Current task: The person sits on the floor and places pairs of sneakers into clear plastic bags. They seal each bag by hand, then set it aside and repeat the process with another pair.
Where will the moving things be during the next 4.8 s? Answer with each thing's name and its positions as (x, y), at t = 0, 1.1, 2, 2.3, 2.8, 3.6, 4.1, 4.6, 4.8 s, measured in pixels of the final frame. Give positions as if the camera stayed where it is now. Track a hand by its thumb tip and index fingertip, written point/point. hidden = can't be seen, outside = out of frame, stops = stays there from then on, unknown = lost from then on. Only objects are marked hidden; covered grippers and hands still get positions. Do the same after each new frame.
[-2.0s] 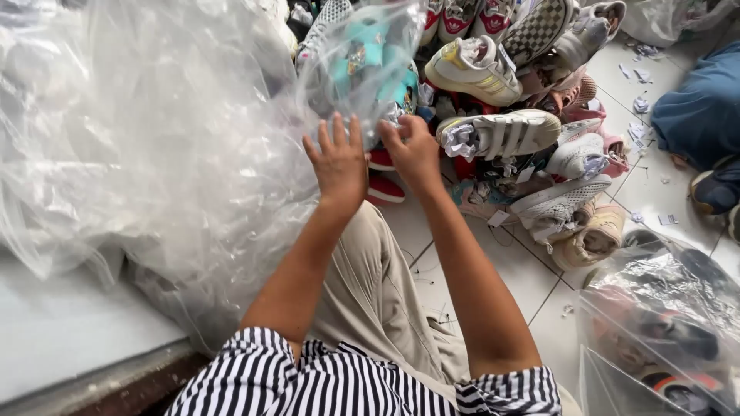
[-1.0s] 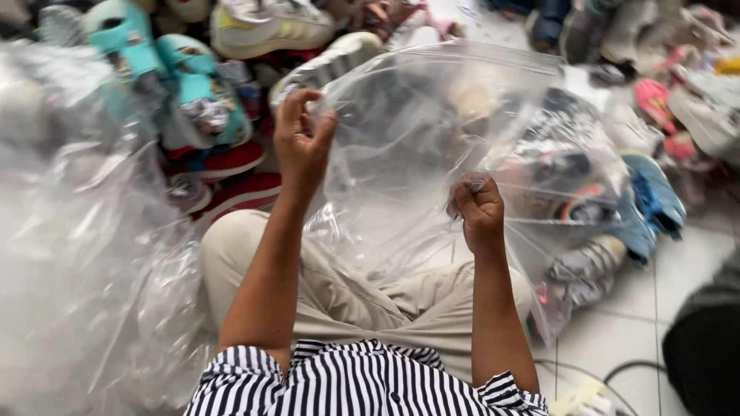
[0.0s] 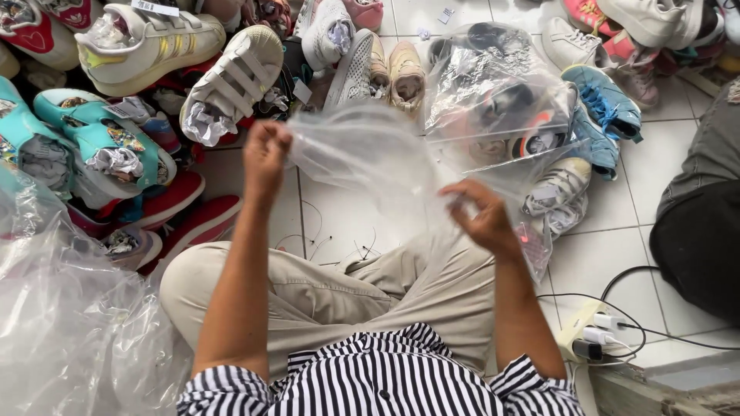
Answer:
clear plastic zip bag: (376, 168) (405, 192) (388, 194) (414, 186) (410, 199) (370, 226) (378, 215) (373, 209) (373, 209)
white perforated sneaker: (353, 72) (353, 72) (353, 72) (353, 72) (353, 72) (353, 72) (349, 71) (395, 118) (425, 173)
left hand: (290, 130)/(288, 136) (378, 246)/(386, 246) (351, 209)/(355, 208) (374, 207)/(379, 193) (424, 275)/(445, 270) (353, 238)/(366, 225) (359, 236)/(368, 228) (366, 231)/(363, 219) (370, 208)/(368, 200)
right hand: (446, 206)/(441, 193) (389, 242)/(390, 239) (385, 244)/(385, 246) (372, 263)/(370, 277) (383, 205)/(401, 168) (340, 110)/(368, 121) (342, 113)/(365, 111) (414, 153)/(429, 143) (461, 210)/(477, 190)

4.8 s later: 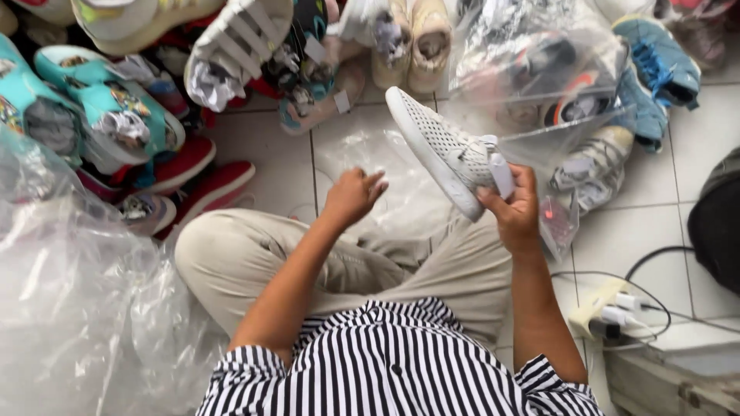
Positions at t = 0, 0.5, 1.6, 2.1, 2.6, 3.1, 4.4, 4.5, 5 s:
clear plastic zip bag: (387, 185) (418, 183) (405, 178) (402, 173) (377, 169) (376, 168) (403, 188) (400, 181) (397, 183)
white perforated sneaker: (445, 150) (445, 220) (361, 156) stops
white perforated sneaker: (364, 17) (364, 17) (364, 17) (364, 17) (354, 3) (361, 5) (412, 157) (401, 148) (403, 153)
left hand: (384, 184)/(382, 175) (388, 164)/(389, 154) (405, 227)/(411, 214) (399, 205)/(400, 201) (397, 207)/(398, 203) (398, 209)/(399, 208) (414, 233)/(427, 219) (412, 236)/(426, 223) (420, 252)/(430, 240)
right hand: (482, 190)/(501, 169) (482, 264)/(506, 244) (377, 265)/(386, 250) (391, 115)/(392, 110) (334, 41)/(369, 44) (348, 45)/(374, 44) (419, 199)/(423, 191) (415, 173)/(417, 169) (419, 193)/(421, 189)

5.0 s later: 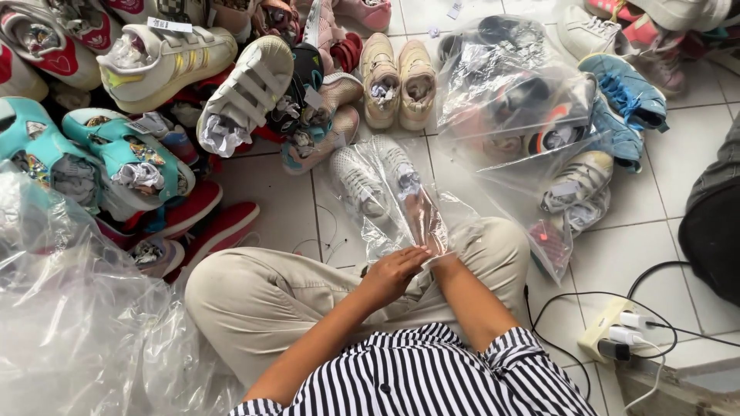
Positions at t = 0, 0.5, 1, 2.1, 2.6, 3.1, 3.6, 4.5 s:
clear plastic zip bag: (395, 202) (394, 194) (397, 193) (414, 161) (380, 189) (376, 197) stops
white perforated sneaker: (360, 185) (360, 185) (360, 185) (388, 156) (360, 175) stops
white perforated sneaker: (400, 177) (397, 159) (397, 159) (429, 152) (396, 177) stops
left hand: (423, 269)/(431, 256) (386, 274)/(371, 233) (365, 254)/(345, 230) (318, 173)/(320, 174) (307, 205)/(305, 209) (334, 197)/(332, 190) (405, 213)/(401, 211) (405, 218)/(402, 216)
right hand: (418, 215)/(419, 210) (436, 264)/(438, 251) (476, 214)/(478, 196) (540, 172)/(537, 176) (450, 189)/(450, 188) (431, 196)/(432, 189) (417, 205)/(416, 197) (418, 209)/(419, 211)

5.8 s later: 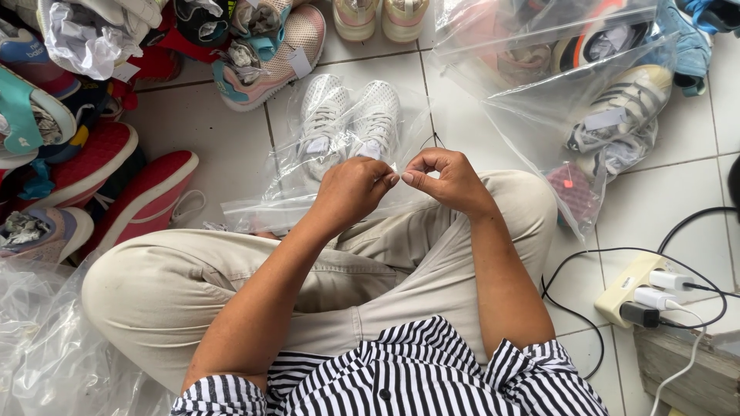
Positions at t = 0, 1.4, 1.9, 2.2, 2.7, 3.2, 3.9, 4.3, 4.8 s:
right hand: (401, 175)/(406, 177) (403, 173)/(407, 176) (404, 172)/(407, 175) (404, 173)/(409, 176) (405, 170)/(408, 173) (414, 166)/(417, 167) (400, 182)/(402, 182) stops

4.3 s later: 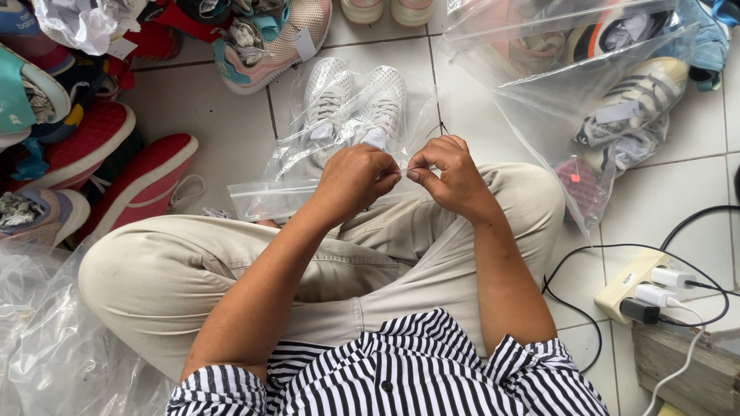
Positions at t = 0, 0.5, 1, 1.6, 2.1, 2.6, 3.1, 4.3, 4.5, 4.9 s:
left hand: (393, 176)/(388, 177) (394, 177)/(391, 177) (386, 178)/(378, 179) (387, 178)/(381, 180) (379, 181)/(372, 179) (378, 178)/(369, 184) (378, 179)/(370, 186) (364, 182)/(357, 186) (365, 181)/(361, 182) (354, 186)/(347, 186)
right hand: (405, 173)/(410, 174) (406, 173)/(411, 175) (399, 181)/(397, 163) (397, 178)/(401, 177) (405, 178)/(406, 166) (392, 178)/(396, 176) (391, 177)/(395, 176) (376, 179)/(383, 179) (379, 176)/(384, 177) (376, 182)/(376, 169)

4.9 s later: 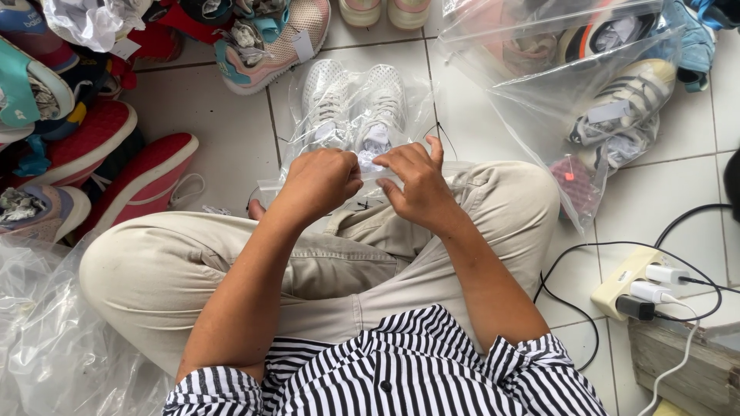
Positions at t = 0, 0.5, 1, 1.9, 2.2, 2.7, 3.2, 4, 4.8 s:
left hand: (354, 183)/(347, 183) (354, 185)/(348, 186) (354, 183)/(348, 185) (347, 186)/(343, 186) (347, 185)/(344, 185) (324, 187)/(322, 181) (321, 192)/(318, 184) (327, 192)/(325, 191) (326, 195)/(324, 193)
right hand: (375, 178)/(375, 166) (367, 179)/(373, 177) (369, 176)/(374, 176) (357, 180)/(362, 178) (358, 178)/(364, 177) (361, 176)/(365, 176) (340, 183)/(341, 178) (337, 181)/(345, 183) (333, 190)/(338, 188)

